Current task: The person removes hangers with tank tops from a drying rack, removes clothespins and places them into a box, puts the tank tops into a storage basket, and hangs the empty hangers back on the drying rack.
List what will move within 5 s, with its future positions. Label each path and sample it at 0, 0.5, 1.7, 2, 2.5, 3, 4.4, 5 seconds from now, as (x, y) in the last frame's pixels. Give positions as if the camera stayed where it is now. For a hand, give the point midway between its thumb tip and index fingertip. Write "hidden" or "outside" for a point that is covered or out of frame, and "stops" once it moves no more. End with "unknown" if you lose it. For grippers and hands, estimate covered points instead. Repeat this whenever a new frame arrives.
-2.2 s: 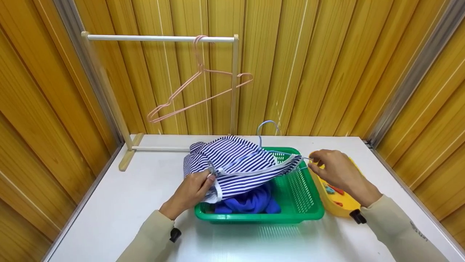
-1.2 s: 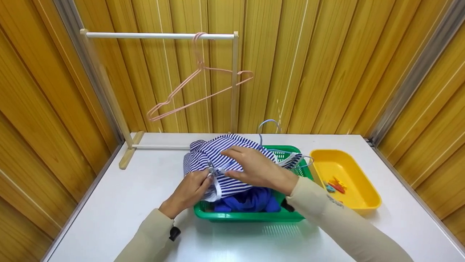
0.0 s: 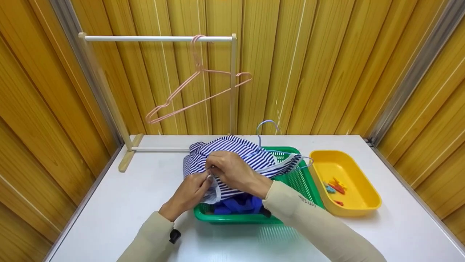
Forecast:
gray clothespin: hidden (218, 158) (324, 140) (334, 153) (336, 172) (338, 192) hidden hidden
right hand: (213, 171) (217, 162) (329, 137) (336, 152) (333, 178) (321, 163) (304, 160) (298, 161)

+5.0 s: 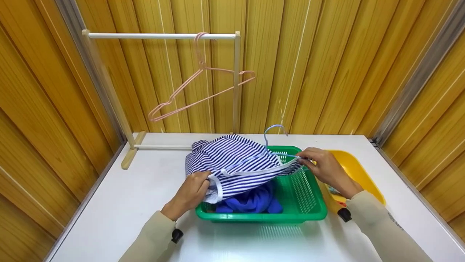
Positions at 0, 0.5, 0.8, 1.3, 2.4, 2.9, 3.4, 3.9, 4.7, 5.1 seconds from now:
left hand: (214, 180) (213, 180) (213, 181) (213, 182) (210, 181) (208, 181) (213, 183) (212, 181) (231, 170) (229, 169)
right hand: (301, 161) (307, 160) (301, 163) (305, 161) (319, 162) (320, 163) (318, 171) (313, 165) (313, 168) (312, 168)

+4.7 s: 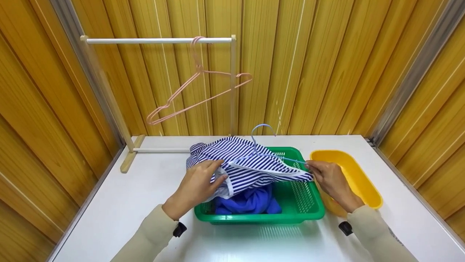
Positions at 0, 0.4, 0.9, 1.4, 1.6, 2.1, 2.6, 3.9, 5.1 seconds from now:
light blue wire hanger: (256, 157) (255, 159) (255, 159) (261, 158) (261, 157) (259, 155) (256, 158) (218, 133) (178, 111)
left hand: (229, 172) (228, 171) (220, 172) (201, 174) (193, 176) (199, 175) (210, 173) (176, 160) (139, 144)

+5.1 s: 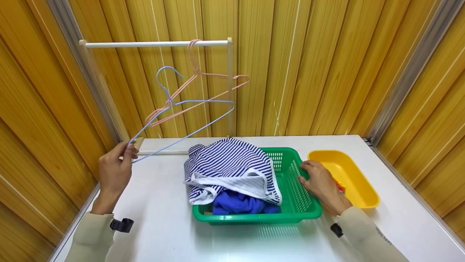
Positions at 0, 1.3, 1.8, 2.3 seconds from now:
light blue wire hanger: (176, 113) (181, 90) (191, 86) hidden
left hand: (138, 146) (146, 122) (155, 114) unknown

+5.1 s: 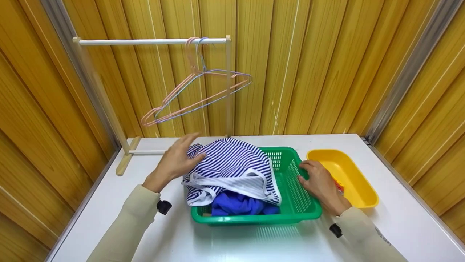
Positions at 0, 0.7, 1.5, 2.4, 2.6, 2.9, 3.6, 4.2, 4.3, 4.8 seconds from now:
left hand: (206, 146) (205, 171) (203, 156) (234, 186) (226, 177) (209, 172) (202, 170) (217, 150) (225, 158) (238, 190)

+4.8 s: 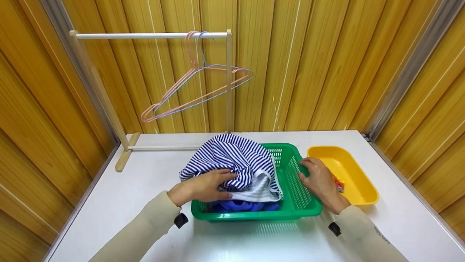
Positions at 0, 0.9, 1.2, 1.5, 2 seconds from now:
left hand: (238, 187) (208, 165) (203, 163) (200, 154) unknown

